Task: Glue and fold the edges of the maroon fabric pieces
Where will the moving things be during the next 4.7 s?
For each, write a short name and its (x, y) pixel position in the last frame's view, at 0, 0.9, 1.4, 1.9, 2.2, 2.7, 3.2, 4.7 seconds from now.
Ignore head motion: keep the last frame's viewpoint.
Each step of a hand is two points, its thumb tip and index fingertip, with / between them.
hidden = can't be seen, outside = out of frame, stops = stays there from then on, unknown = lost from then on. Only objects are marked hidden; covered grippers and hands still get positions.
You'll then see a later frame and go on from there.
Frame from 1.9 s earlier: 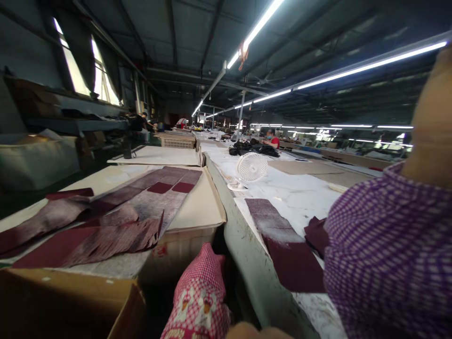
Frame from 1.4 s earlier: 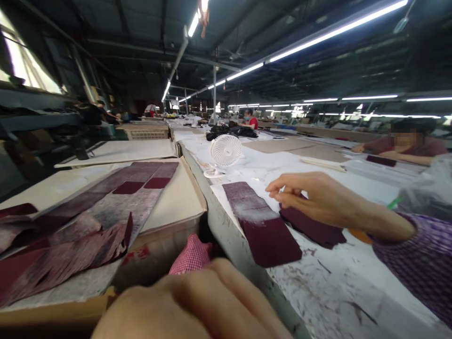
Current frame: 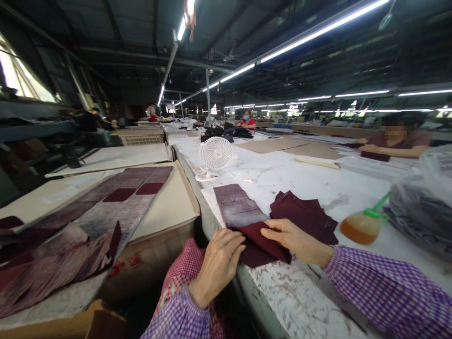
maroon fabric piece: (263, 237) (336, 161) (259, 290) (282, 304) (293, 306) (303, 306) (307, 310) (307, 306)
left hand: (244, 246)/(250, 242) (255, 238)/(253, 241) (275, 263)/(268, 238) (259, 252)/(257, 229) (257, 242)/(258, 226) (290, 252)/(297, 255) (296, 253)/(300, 257) (291, 257)/(297, 262)
right hand: (260, 232)/(262, 237) (337, 141)/(336, 147) (271, 314)/(266, 317) (297, 265)/(278, 237) (307, 273)/(284, 244) (317, 267)/(295, 245) (321, 255)/(308, 255) (325, 258)/(301, 250)

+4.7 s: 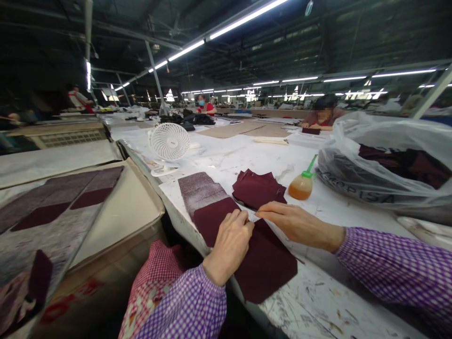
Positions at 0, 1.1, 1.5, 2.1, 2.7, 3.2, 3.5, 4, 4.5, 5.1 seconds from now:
maroon fabric piece: (265, 262) (257, 267) (254, 265) (254, 265) (260, 191) (261, 191) (260, 191) (255, 189) stops
maroon fabric piece: (213, 218) (213, 218) (213, 218) (213, 218) (213, 218) (224, 219) (222, 216) (218, 216) (189, 209) (181, 212)
left hand: (250, 227)/(256, 229) (228, 236)/(232, 240) (222, 236)/(226, 239) (216, 236)/(221, 230) (230, 236)/(230, 234) (215, 217)/(217, 222) (210, 214)/(210, 219) (209, 213)/(208, 219) (167, 206)/(165, 206) (178, 192)/(184, 198)
right hand: (275, 219)/(258, 218) (270, 230)/(238, 232) (266, 228)/(235, 233) (246, 234)/(226, 227) (268, 177)/(263, 171) (266, 181)/(266, 173) (266, 184)/(266, 177) (263, 174)/(264, 173) (222, 221)/(219, 215) (203, 200)/(194, 193)

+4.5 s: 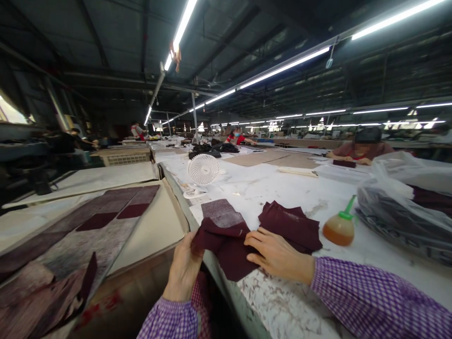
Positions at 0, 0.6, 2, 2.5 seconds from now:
maroon fabric piece: (222, 237) (224, 239) (218, 239) (241, 208)
left hand: (199, 230)/(198, 230) (215, 219)/(218, 225) (236, 267)/(242, 251) (237, 264)/(242, 252)
right hand: (249, 255)/(245, 248) (234, 230)/(227, 221) (223, 224)/(227, 226) (245, 193)/(246, 194)

